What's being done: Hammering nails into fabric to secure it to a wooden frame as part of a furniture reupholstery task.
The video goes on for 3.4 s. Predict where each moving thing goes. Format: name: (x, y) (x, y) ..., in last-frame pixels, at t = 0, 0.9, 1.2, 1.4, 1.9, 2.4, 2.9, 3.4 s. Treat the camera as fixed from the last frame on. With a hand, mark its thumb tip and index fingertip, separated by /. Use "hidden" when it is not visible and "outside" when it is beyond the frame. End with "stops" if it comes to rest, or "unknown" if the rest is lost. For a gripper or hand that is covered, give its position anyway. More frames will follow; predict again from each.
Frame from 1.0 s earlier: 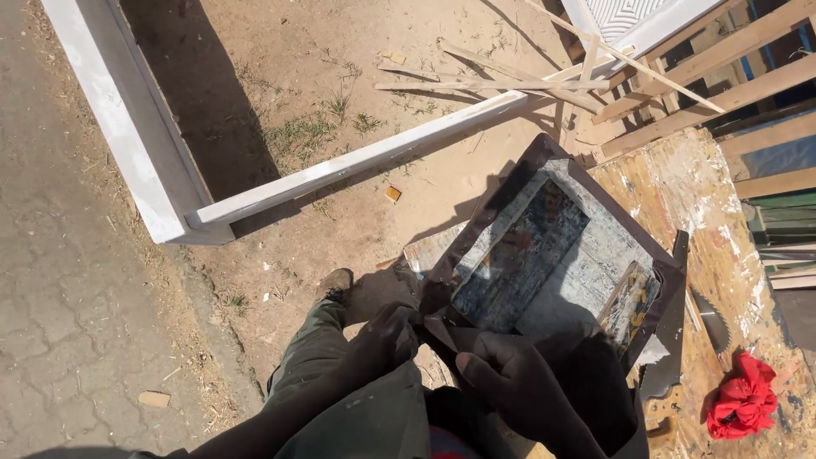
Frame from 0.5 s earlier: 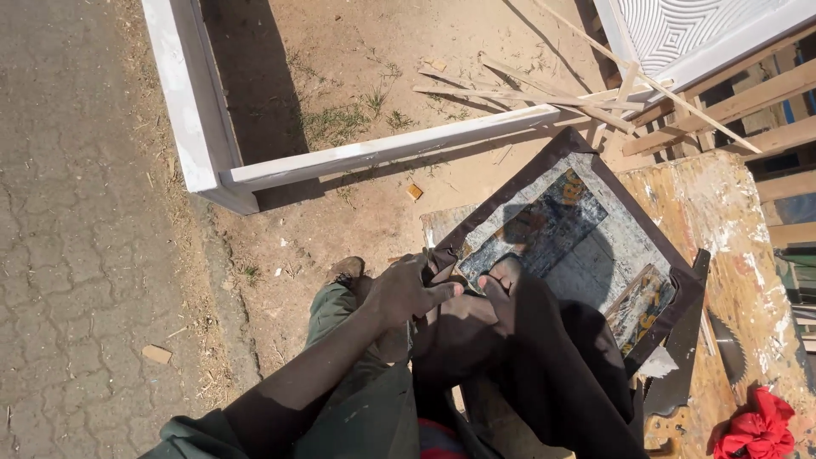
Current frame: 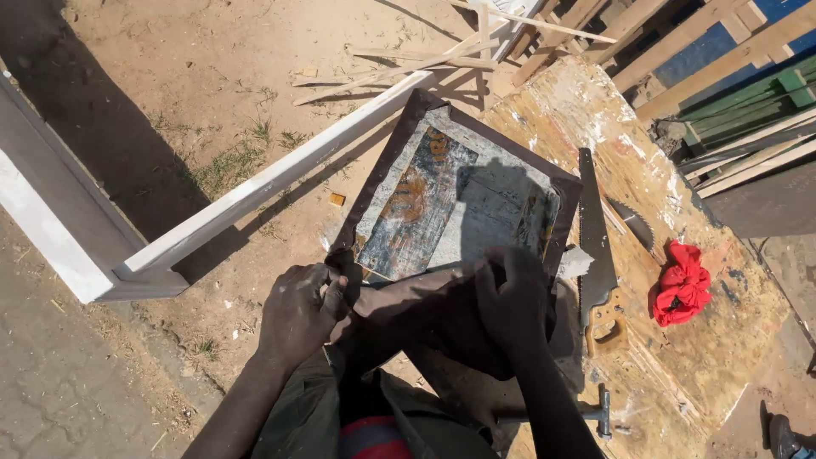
wooden panel edged with dark brown fabric: (453, 217) (501, 220) (499, 207) (505, 207) (511, 205) (512, 198) (529, 218) (520, 208)
left hand: (339, 281)/(335, 288) (543, 352)/(545, 348) (547, 343)/(565, 333) (546, 345)/(569, 334) (561, 337)/(571, 334) (544, 362)/(570, 355) (548, 346)/(545, 355) (556, 340)/(542, 345)
right hand: (486, 253)/(488, 248) (547, 361)/(544, 377) (542, 346)/(536, 344) (544, 347)/(527, 362) (540, 352)/(520, 359) (528, 347)/(519, 350) (536, 346)/(534, 347) (547, 450)/(530, 425)

